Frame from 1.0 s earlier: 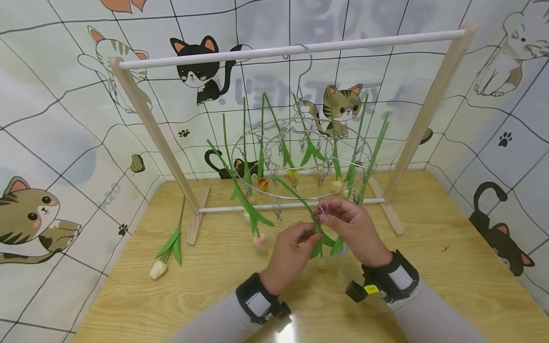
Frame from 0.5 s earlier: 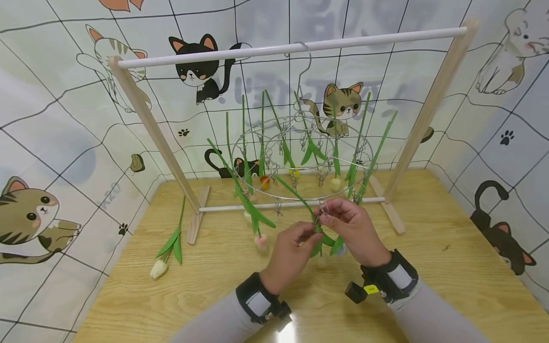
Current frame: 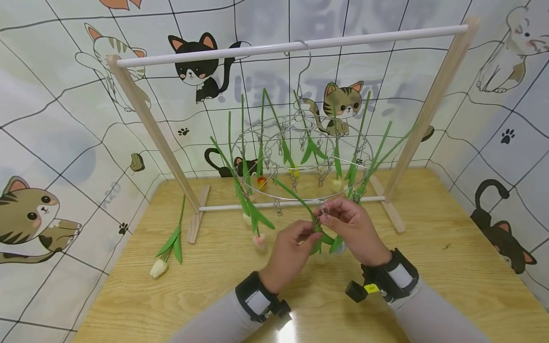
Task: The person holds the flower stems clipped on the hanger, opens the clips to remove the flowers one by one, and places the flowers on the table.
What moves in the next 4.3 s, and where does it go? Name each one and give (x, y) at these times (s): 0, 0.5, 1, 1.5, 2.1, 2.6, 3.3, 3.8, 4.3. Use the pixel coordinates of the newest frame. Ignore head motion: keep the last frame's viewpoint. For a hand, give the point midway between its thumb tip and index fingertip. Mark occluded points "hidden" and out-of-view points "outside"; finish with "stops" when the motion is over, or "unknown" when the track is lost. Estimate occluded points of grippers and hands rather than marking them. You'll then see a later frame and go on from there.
white tulip: (315, 219) (314, 220) (312, 222) (311, 222) (312, 220) (298, 213) (248, 189) (182, 174) (165, 185)
left hand: (325, 234) (324, 235) (323, 234) (320, 232) (321, 231) (307, 221) (252, 195) (190, 175) (165, 184)

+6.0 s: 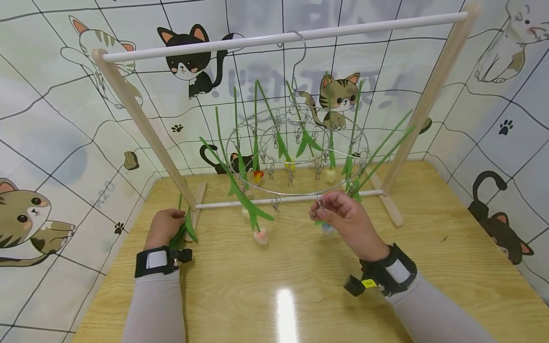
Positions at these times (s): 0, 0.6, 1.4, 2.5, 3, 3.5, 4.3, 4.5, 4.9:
pale blue tulip: (354, 191) (354, 191) (354, 191) (355, 199) (354, 196) (355, 195) (350, 197) (345, 200) (332, 207)
left hand: (187, 216) (183, 202) (210, 184) (301, 222) (348, 207) (358, 205) (344, 214) (338, 217) (327, 223)
right hand: (321, 209) (322, 209) (326, 208) (363, 190) (375, 186) (378, 184) (373, 185) (365, 190) (340, 206)

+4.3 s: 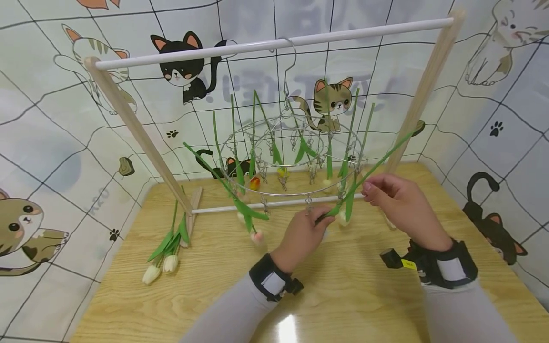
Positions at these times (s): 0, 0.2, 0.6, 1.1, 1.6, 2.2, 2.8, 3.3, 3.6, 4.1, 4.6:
pale blue tulip: (345, 200) (339, 203) (326, 210) (316, 215) (312, 215) (307, 220) (304, 218) (304, 218) (304, 218) (309, 216) (323, 213)
left hand: (339, 216) (333, 220) (322, 226) (312, 224) (312, 218) (315, 207) (308, 208) (307, 210) (306, 211) (305, 205) (306, 205)
right hand: (366, 188) (358, 193) (334, 209) (312, 222) (308, 222) (305, 224) (303, 228) (303, 230) (304, 232) (310, 228) (327, 224)

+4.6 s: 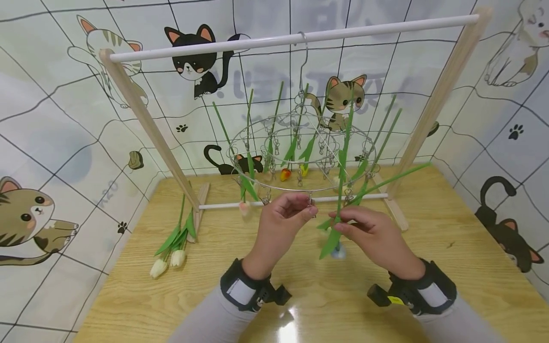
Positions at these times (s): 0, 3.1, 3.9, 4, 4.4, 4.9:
pale blue tulip: (338, 213) (427, 210) stops
white tulip: (359, 197) (359, 197) (359, 197) (359, 197) (335, 209) (340, 212)
right hand: (338, 224) (439, 201) (379, 209) (366, 213) (339, 216) (339, 223)

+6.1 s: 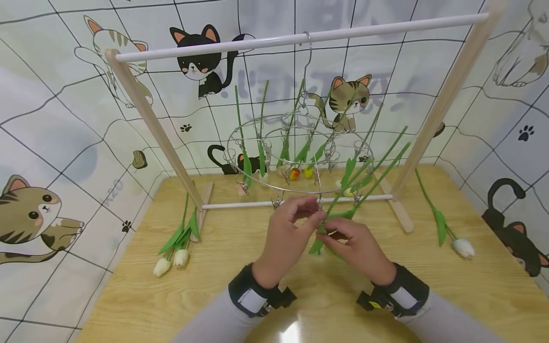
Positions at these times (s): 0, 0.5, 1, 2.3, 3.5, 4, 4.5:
white tulip: (327, 215) (326, 217) (325, 219) (349, 214) (425, 202) (424, 212) (419, 220)
right hand: (324, 238) (322, 241) (322, 242) (346, 234) (432, 201) (431, 208) (429, 216)

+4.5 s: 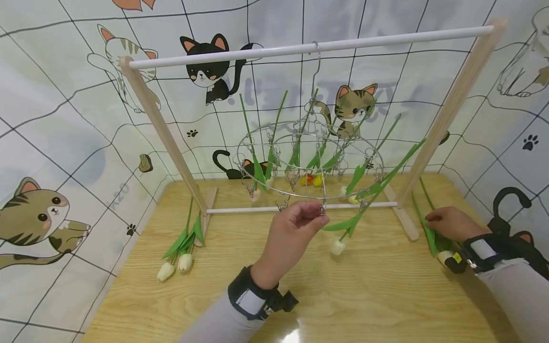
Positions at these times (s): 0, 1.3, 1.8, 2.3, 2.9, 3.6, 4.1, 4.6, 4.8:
white tulip: (357, 217) (357, 217) (357, 217) (357, 217) (355, 221) (343, 230) (328, 227) stops
left hand: (330, 215) (332, 215) (331, 216) (331, 214) (326, 212) (323, 223) (332, 216) stops
right hand: (434, 222) (419, 210) (377, 214) (357, 223) (353, 231) (339, 243) (323, 241) stops

